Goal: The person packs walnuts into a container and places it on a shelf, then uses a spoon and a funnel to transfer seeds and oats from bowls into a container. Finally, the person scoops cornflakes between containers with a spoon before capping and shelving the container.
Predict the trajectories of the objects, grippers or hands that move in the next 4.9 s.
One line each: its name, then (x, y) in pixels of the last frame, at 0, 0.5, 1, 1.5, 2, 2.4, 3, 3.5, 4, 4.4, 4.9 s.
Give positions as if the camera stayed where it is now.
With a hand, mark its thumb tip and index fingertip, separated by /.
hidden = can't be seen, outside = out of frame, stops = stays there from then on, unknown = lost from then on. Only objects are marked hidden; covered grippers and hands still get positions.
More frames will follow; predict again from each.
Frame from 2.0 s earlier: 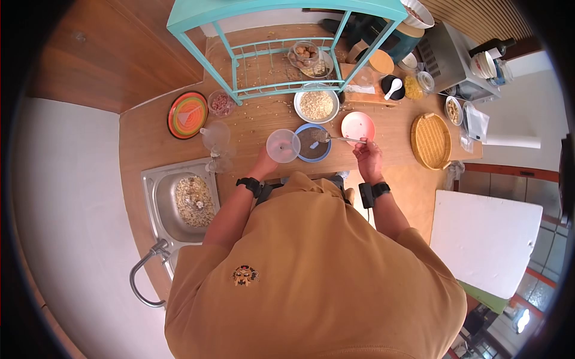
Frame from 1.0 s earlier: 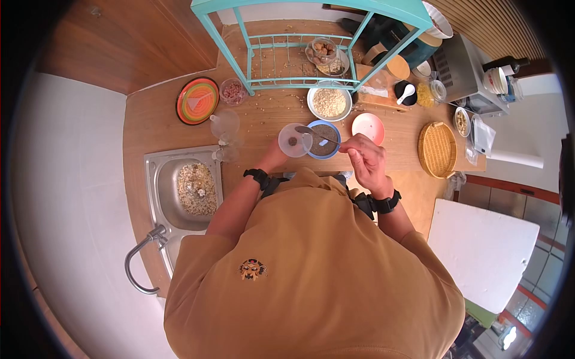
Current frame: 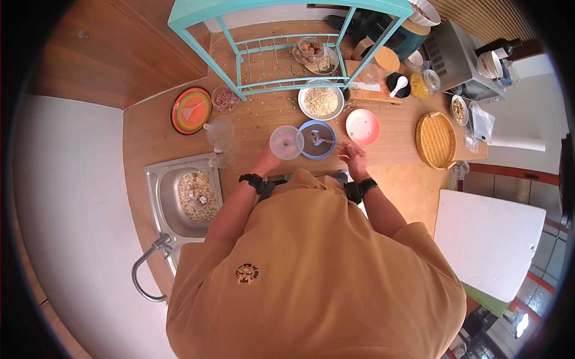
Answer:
metal spoon: (331, 142) (338, 140) (340, 135) (322, 136) (331, 123) (344, 140) (330, 148) (335, 145) (340, 138) (333, 132) (314, 136)
right hand: (350, 144)/(344, 143) (363, 144)/(356, 143) (376, 138)/(367, 138) (358, 133)/(347, 134) (368, 131)/(357, 131) (366, 145)/(360, 143) (349, 152)/(343, 150) (362, 148)/(355, 148) (373, 141)/(365, 141) (374, 130)/(363, 131) (348, 133)/(338, 136)

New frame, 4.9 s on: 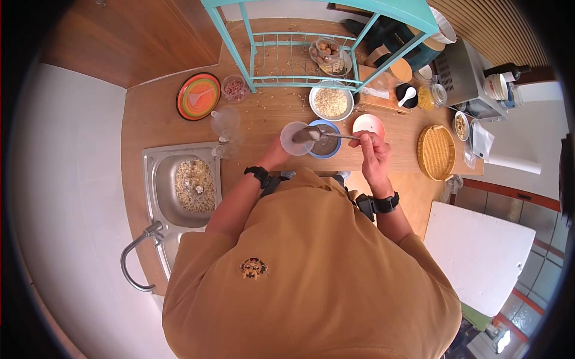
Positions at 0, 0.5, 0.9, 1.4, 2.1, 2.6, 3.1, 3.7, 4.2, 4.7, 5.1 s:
metal spoon: (332, 135) (353, 128) (348, 137) (333, 145) (352, 140) (340, 134) (330, 137) (351, 148) (336, 150) (348, 145) (354, 139)
right hand: (365, 136)/(354, 138) (391, 135)/(380, 134) (370, 146)/(363, 144) (354, 148)/(349, 148) (386, 146)/(378, 145) (380, 133)/(368, 133) (358, 152)/(351, 149) (367, 154)/(361, 153) (356, 154)/(349, 152) (374, 152)/(367, 150) (388, 146)/(380, 145)

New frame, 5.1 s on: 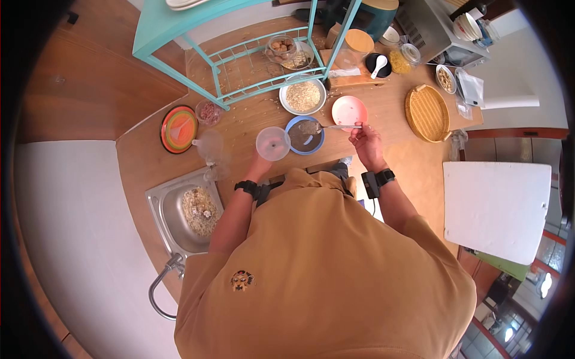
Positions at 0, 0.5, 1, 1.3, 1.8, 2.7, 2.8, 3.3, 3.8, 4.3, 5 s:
metal spoon: (330, 127) (308, 127) (296, 128) (331, 125) (320, 134) (330, 128) (328, 126) (301, 128) (295, 128) (329, 130) (318, 143)
right hand: (366, 123)/(357, 125) (346, 113)/(335, 117) (327, 133)/(320, 133) (358, 121)/(350, 124) (342, 137)/(336, 135) (364, 125)/(356, 126) (365, 122)/(356, 123) (341, 117)/(330, 122) (334, 127)/(326, 130) (352, 131)/(346, 131) (340, 142)/(334, 143)

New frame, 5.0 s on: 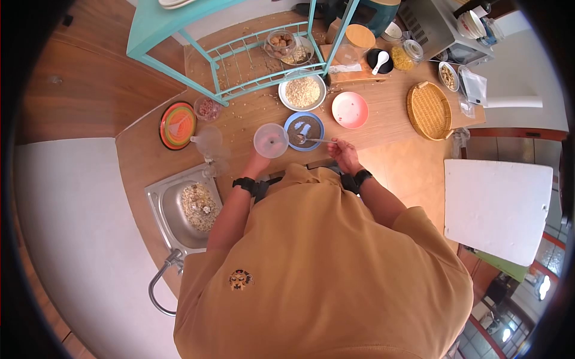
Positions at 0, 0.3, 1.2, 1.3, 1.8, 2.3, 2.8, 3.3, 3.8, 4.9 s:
metal spoon: (317, 140) (319, 136) (318, 124) (311, 125) (289, 128) (321, 116) (318, 126) (318, 140) (326, 129) (290, 130)
right hand: (339, 139)/(333, 140) (345, 135)/(339, 135) (358, 116)/(347, 119) (352, 115)/(340, 118) (328, 122)/(319, 124) (356, 112)/(346, 113) (339, 129)/(333, 128) (340, 136)/(334, 137) (357, 126)/(349, 127) (318, 133)/(313, 133)

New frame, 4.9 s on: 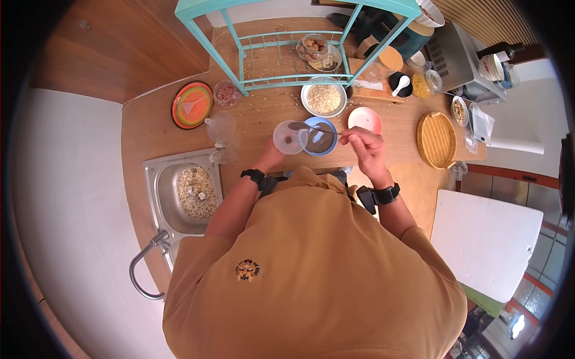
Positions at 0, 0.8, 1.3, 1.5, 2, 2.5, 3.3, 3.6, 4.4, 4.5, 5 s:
metal spoon: (319, 130) (342, 138) (329, 144) (328, 143) (344, 134) (327, 131) (342, 137) (335, 135) (333, 144) (334, 143) (344, 130)
right hand: (346, 139)/(340, 138) (357, 144)/(355, 144) (351, 146)/(345, 146) (351, 146)/(345, 146) (376, 139)/(368, 138) (366, 127)/(354, 128) (366, 140)/(359, 140) (358, 143)/(352, 140) (358, 146)/(353, 146) (361, 144)/(356, 144) (381, 131)/(372, 132)

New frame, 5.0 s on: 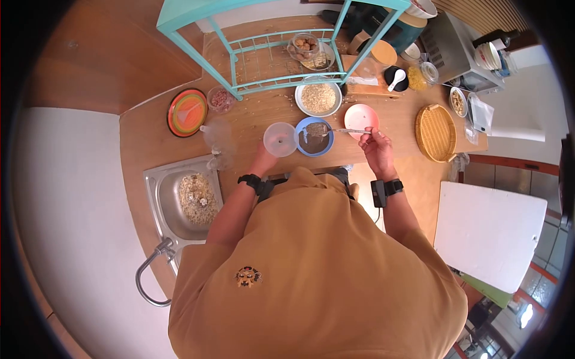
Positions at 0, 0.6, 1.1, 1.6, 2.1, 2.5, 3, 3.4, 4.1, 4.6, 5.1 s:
metal spoon: (339, 130) (302, 133) (341, 134) (335, 142) (328, 149) (338, 137) (317, 131) (305, 133) (334, 135) (325, 149) (336, 138)
right hand: (376, 129)/(367, 130) (332, 143)/(325, 140) (368, 135)/(360, 135) (358, 146)/(353, 145) (350, 150)/(345, 150) (367, 140)/(360, 139) (360, 128)/(349, 129) (334, 146)/(328, 144) (355, 142)/(349, 140) (351, 149)/(345, 149) (367, 141)/(359, 141)

